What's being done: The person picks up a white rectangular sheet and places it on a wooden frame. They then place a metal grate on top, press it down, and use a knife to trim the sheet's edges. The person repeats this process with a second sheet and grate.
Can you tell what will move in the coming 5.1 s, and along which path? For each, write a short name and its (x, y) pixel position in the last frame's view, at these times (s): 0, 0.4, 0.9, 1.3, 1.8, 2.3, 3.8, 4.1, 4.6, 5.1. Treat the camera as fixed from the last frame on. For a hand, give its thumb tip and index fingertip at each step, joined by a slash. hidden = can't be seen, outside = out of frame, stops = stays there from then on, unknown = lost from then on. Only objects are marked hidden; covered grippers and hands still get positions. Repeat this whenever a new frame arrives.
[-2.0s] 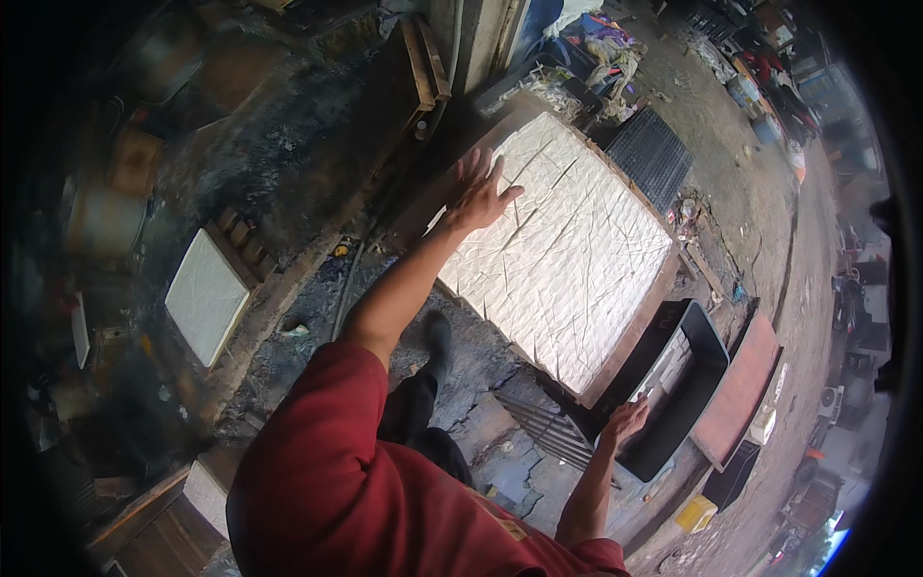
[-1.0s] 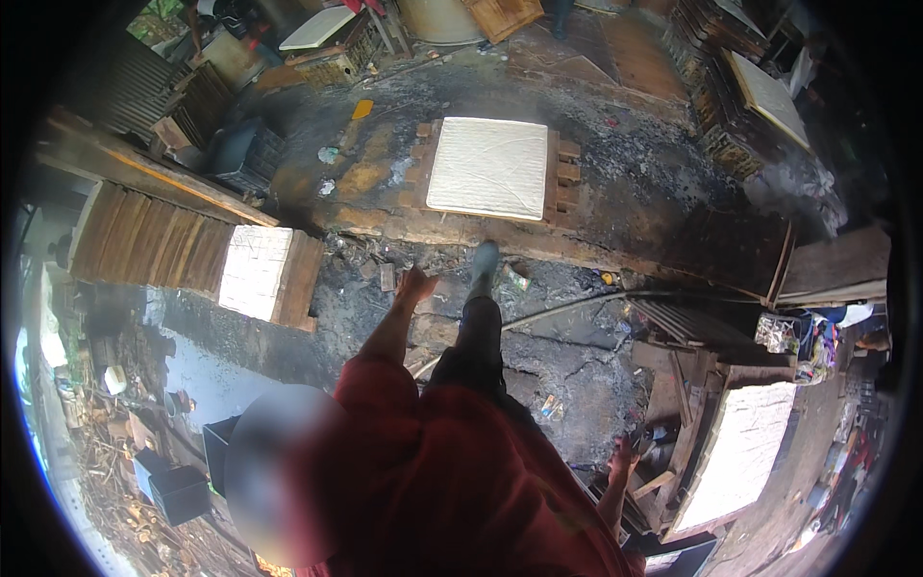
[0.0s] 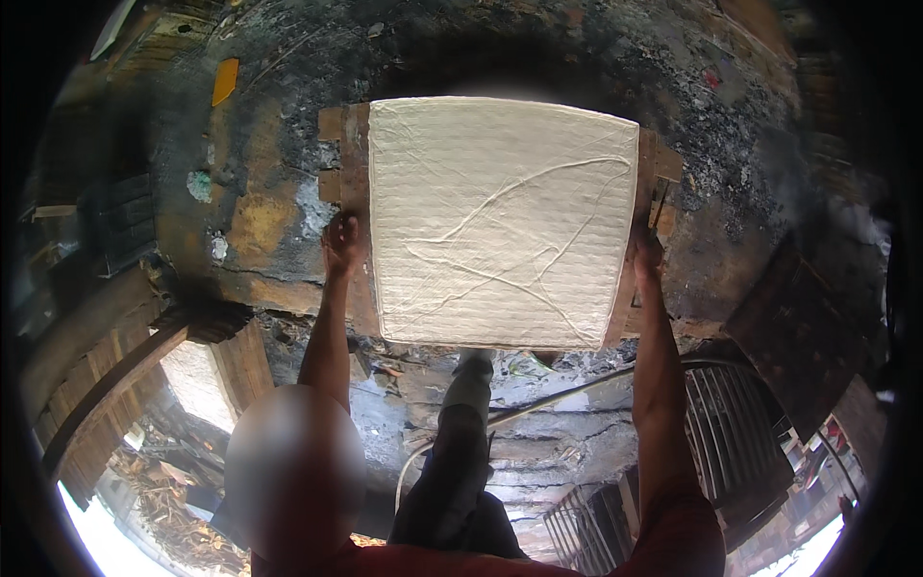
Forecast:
white slab on wooden board: (500, 221) (504, 233) (626, 468) (686, 562) (691, 576) (726, 538) (722, 539) (725, 533) stops
knife: (658, 213) (666, 224) (696, 481) outside outside (692, 571) (663, 575) (666, 570) outside outside
left hand: (353, 216)/(348, 216) (342, 190)/(344, 203) (462, 258)/(434, 215) (807, 459)/(794, 407) (777, 524)/(777, 498) (790, 488)/(787, 474) (762, 525)/(754, 509) (765, 519)/(762, 505) (728, 555)/(747, 540) (753, 541)/(771, 526)
right hand: (638, 225)/(635, 225) (646, 237)/(640, 242) (681, 484)/(673, 479) outside outside (693, 568)/(690, 564) (664, 572)/(661, 567) (666, 569)/(661, 565) outside outside

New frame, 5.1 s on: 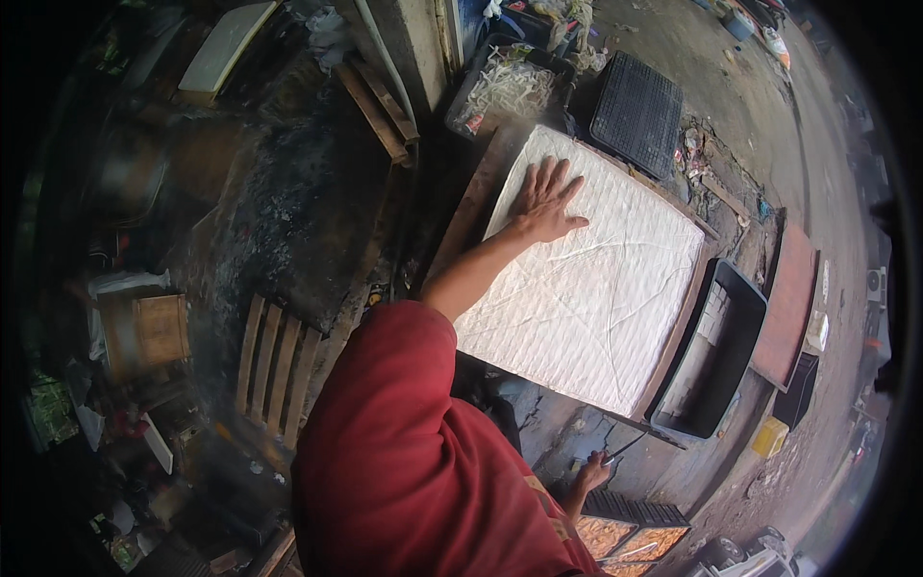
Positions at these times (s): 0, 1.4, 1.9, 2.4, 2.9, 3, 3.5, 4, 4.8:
metal grate with round bars: (617, 402) (617, 402) (617, 402) (617, 402) (617, 402) (625, 395) (661, 438) (694, 407) (553, 268)
knife: (616, 454) hidden (566, 498) (570, 491) (599, 525) (599, 536) (657, 509) (711, 512) (679, 334)
left hand: (589, 225)/(581, 177) (638, 367)/(644, 322) (661, 322)/(666, 281) (683, 250)/(684, 222) (633, 411)/(637, 389) (626, 416)/(632, 394) (667, 500)/(662, 479) unknown
right hand: (601, 454)/(601, 452) (451, 525)/(447, 524) (555, 499)/(548, 499) (562, 497)/(557, 499) (590, 527)/(583, 527) (591, 536)/(586, 535) (653, 508)/(657, 500) (700, 512)/(684, 508) (659, 340)/(661, 333)

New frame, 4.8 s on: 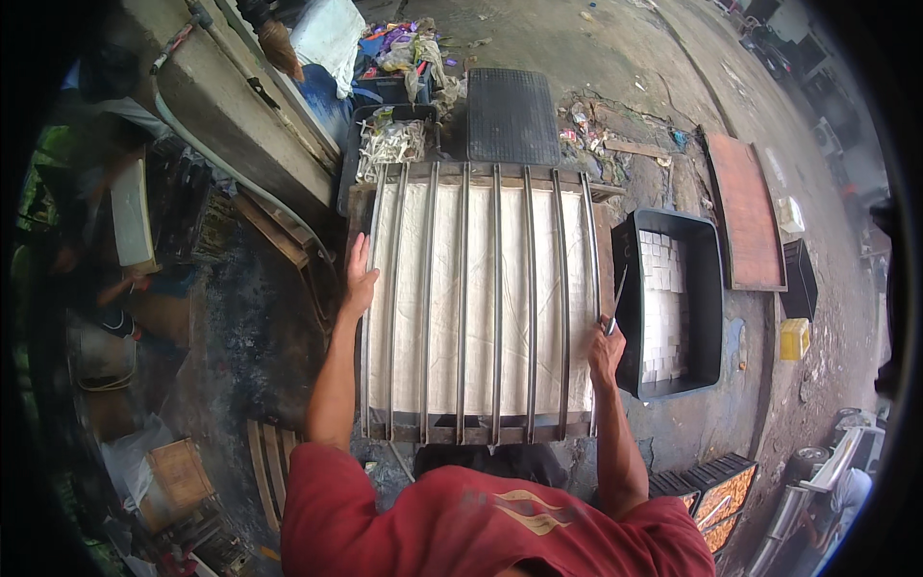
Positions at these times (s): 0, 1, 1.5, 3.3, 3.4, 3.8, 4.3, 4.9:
metal grate with round bars: (480, 303) (495, 307) (484, 289) (497, 297) (501, 304) (499, 324) (498, 309) (492, 309)
knife: (616, 310) (629, 297) (622, 367) (413, 369) (406, 431) (470, 210) (456, 402) (506, 272)
left hand: (373, 276)/(360, 235) (394, 295)/(378, 260) (399, 410)/(379, 376) (407, 269)/(408, 239) (407, 268)/(408, 238) (434, 288)/(437, 254) (437, 275)/(439, 242) (437, 277)/(438, 243)
right hand: (596, 327)/(597, 318) (608, 316)/(612, 301) (600, 381)/(599, 366) (405, 326)/(407, 322) (402, 375)/(404, 372) (452, 202)/(455, 199) (442, 380)/(442, 383) (486, 264)/(490, 261)

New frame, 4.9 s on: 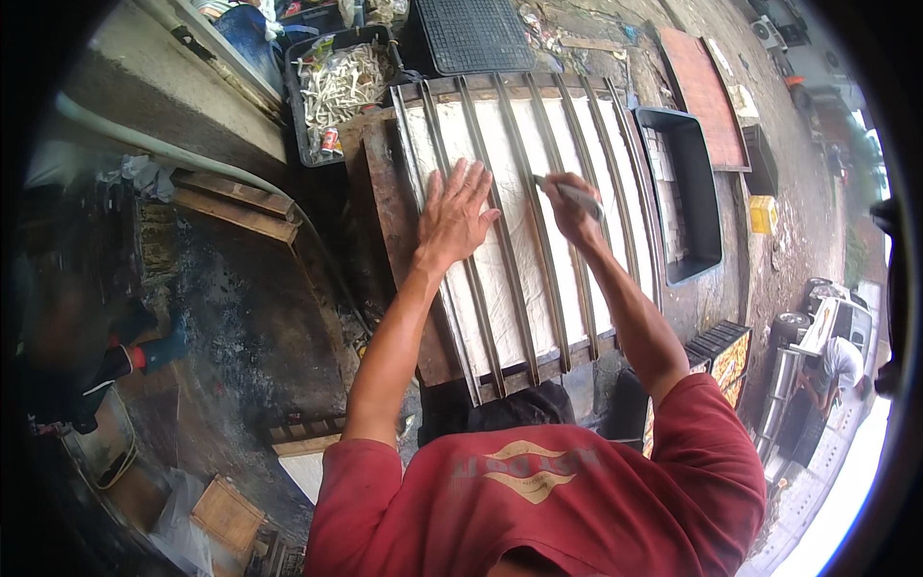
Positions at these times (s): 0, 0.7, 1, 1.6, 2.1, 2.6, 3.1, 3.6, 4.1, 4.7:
metal grate with round bars: (528, 231) (535, 227) (541, 226) (544, 223) (558, 219) (570, 214) (582, 221) (736, 260) (691, 294) (729, 312)
knife: (571, 195) (587, 152) (631, 323) (642, 301) (610, 113) (660, 328) (623, 352) (713, 353) (693, 386) (746, 315)
right hand: (548, 189)/(549, 185) (566, 152)/(566, 146) (614, 315)/(616, 313) (620, 285)/(622, 284) (599, 108)/(598, 104) (650, 324)/(652, 321) (611, 336)/(599, 338) (718, 340)/(712, 339) (696, 379)/(694, 379) (740, 340)/(738, 317)

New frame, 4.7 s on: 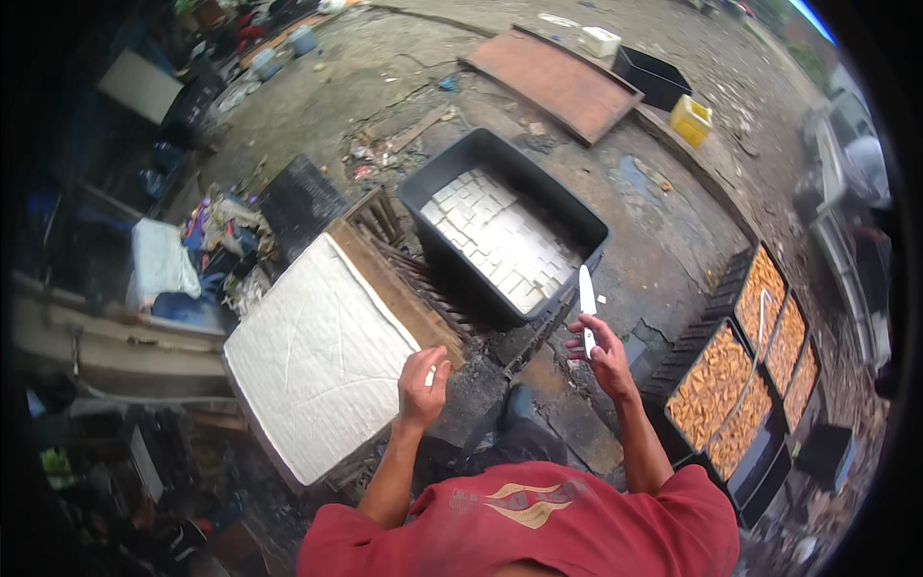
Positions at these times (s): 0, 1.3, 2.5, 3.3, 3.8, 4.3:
flat-slat grate with wooden ends: hidden (286, 482) (331, 393) (344, 386) (293, 428) (316, 430)
knife: (587, 309) (230, 437) (397, 277) (402, 266) (373, 448) (303, 469)
left hand: (443, 364)/(439, 350) (278, 510)/(289, 498) (280, 460)/(284, 461) (315, 487)/(314, 492) (338, 462)/(337, 454) (372, 464)/(337, 474)
right hand: (588, 350)/(583, 318) (248, 462)/(246, 455) (393, 277)/(399, 278) (391, 288)/(399, 276) (360, 431)/(396, 456) (301, 482)/(295, 484)

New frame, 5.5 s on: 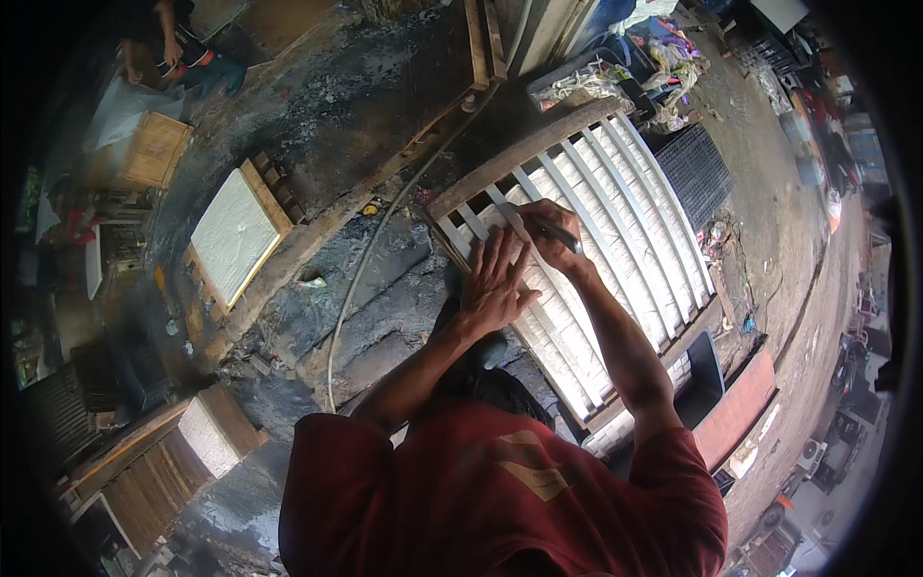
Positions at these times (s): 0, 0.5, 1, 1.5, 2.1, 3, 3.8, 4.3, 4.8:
flat-slat grate with wooden ends: (581, 263) (576, 258) (579, 256) (582, 244) (588, 244) (590, 237) (592, 236) (593, 223) (605, 236)
knife: (549, 228) (651, 337) (598, 253) (617, 228) (685, 343) (701, 312) (705, 297) (623, 123) (714, 282)
left hand: (536, 296)/(525, 244) (529, 279)/(516, 227) (549, 269)/(541, 221) (546, 263)/(538, 216) (543, 257)/(537, 210) (543, 259)/(538, 213) (542, 258)/(537, 215) (540, 266)/(538, 221) (536, 250)/(533, 209)
right hand: (528, 224)/(524, 214) (631, 331)/(630, 329) (579, 245)/(575, 236) (598, 220)/(597, 211) (666, 331)/(665, 328) (683, 312)/(681, 313) (690, 288)/(691, 289) (607, 111)/(602, 109) (700, 273)/(701, 272)

